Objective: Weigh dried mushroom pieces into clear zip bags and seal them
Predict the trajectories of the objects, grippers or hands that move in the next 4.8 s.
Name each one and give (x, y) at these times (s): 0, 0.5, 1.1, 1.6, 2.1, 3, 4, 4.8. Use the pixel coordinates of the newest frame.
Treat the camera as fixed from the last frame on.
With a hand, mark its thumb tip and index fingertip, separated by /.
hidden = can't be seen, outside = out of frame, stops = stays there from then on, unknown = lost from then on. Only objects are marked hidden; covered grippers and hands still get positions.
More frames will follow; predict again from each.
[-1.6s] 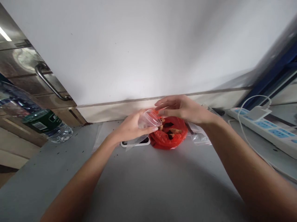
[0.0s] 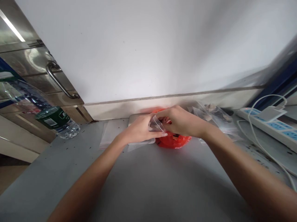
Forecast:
clear zip bag: (153, 126) (148, 123) (145, 121) (153, 130) (141, 125) (141, 127) (142, 124) (148, 126)
left hand: (168, 134)/(165, 120) (163, 126)/(161, 110) (158, 116)/(153, 105) (154, 129)/(162, 117) (134, 125)/(147, 122) (129, 120)/(139, 114) (134, 128)/(143, 119) (139, 131)/(148, 117)
right hand: (166, 124)/(160, 132) (159, 116)/(159, 120) (164, 117)/(156, 114) (156, 112)/(158, 113) (155, 116)/(153, 119) (158, 125)/(161, 131) (152, 123)/(148, 125) (155, 126)/(152, 127)

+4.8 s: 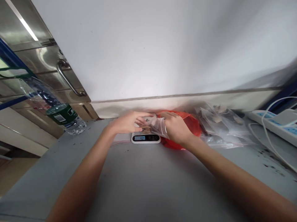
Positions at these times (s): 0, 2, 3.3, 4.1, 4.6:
clear zip bag: (154, 125) (150, 127) (161, 137) (159, 123) (160, 130)
left hand: (145, 129)/(154, 116) (137, 131)/(155, 124) (146, 126)/(139, 132) (144, 107)/(143, 109) (157, 115)/(160, 121)
right hand: (161, 126)/(158, 127) (181, 126)/(174, 125) (159, 133)/(185, 126) (169, 112)/(176, 114) (159, 119)/(161, 123)

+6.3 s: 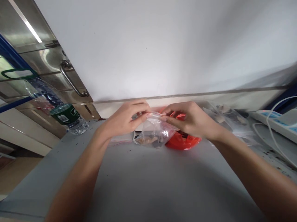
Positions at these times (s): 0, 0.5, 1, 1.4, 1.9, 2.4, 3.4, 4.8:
clear zip bag: (155, 130) (157, 124) (156, 122) (157, 122) (159, 127) (180, 125) (230, 121) (241, 121)
clear zip bag: hidden hidden hidden hidden hidden hidden (126, 131) (119, 134)
left hand: (151, 113)/(146, 122) (146, 109)/(142, 117) (145, 108)/(142, 115) (146, 109)/(142, 116) (163, 109)/(162, 113) (161, 125)/(161, 130) (181, 140)/(184, 138) (126, 141)/(116, 138)
right hand: (158, 120)/(160, 123) (168, 114)/(165, 119) (175, 111)/(172, 115) (176, 110)/(175, 115) (164, 134)/(161, 133) (180, 129)/(172, 128) (231, 117)/(222, 120) (157, 140)/(160, 145)

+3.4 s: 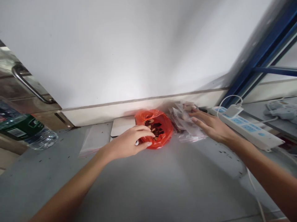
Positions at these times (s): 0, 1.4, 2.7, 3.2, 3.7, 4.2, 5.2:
clear zip bag: (188, 120) (195, 119) stops
clear zip bag: (96, 139) (93, 143) (113, 131) (126, 129) (125, 130) (123, 124) (125, 127)
left hand: (151, 142)/(155, 138) (103, 149)/(90, 148) (118, 121)/(115, 129) (130, 122)/(127, 131) (125, 128)/(122, 137) (132, 122)/(131, 118) (139, 136)/(131, 115)
right hand: (190, 116)/(187, 119) (129, 144)/(133, 148) (122, 130)/(132, 137) (132, 132)/(131, 136) (130, 129)/(138, 133) (134, 130)/(126, 125) (130, 128)/(130, 130)

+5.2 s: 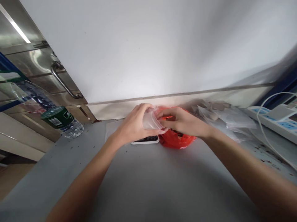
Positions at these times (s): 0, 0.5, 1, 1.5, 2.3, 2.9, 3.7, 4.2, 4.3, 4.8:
clear zip bag: (151, 122) (150, 125) (150, 125) (151, 126) (152, 127) (155, 129) (155, 128) stops
handful of dried mushroom pieces: hidden hidden hidden (173, 125) (169, 124) (178, 119) (171, 116) (165, 116) (163, 117) (148, 139)
left hand: (164, 132)/(155, 111) (161, 136)/(156, 112) (161, 136)/(157, 113) (162, 137)/(157, 113) (163, 139)/(158, 115) (166, 141)/(161, 117) (172, 136)/(168, 111) (171, 127)/(165, 112) (170, 128)/(164, 112) (172, 129)/(165, 109)
right hand: (157, 123)/(155, 126) (173, 126)/(180, 128) (175, 125)/(167, 117) (180, 131)/(177, 132) (172, 130)/(167, 129) (180, 126)/(169, 116) (174, 125)/(168, 110) (164, 123)/(163, 119) (162, 123)/(158, 122) (162, 127)/(152, 119)

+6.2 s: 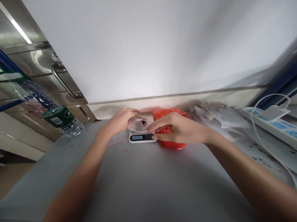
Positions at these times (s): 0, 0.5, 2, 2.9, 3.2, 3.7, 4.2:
clear zip bag: (140, 125) (141, 128) (141, 128) (145, 123) (145, 122) (146, 118) (146, 119)
dark dried mushroom piece: hidden hidden hidden hidden (170, 125) (160, 119) (153, 120)
left hand: (134, 120)/(144, 120) (124, 125)/(144, 119) (137, 119)/(142, 119) (138, 122)/(141, 123) (140, 121)/(141, 123) (145, 115)/(145, 117) (146, 114)/(147, 117)
right hand: (154, 138)/(147, 141) (162, 128)/(157, 132) (168, 125)/(168, 129) (170, 132)/(166, 133) (173, 128)/(169, 131) (158, 123)/(157, 121) (155, 120)/(149, 118)

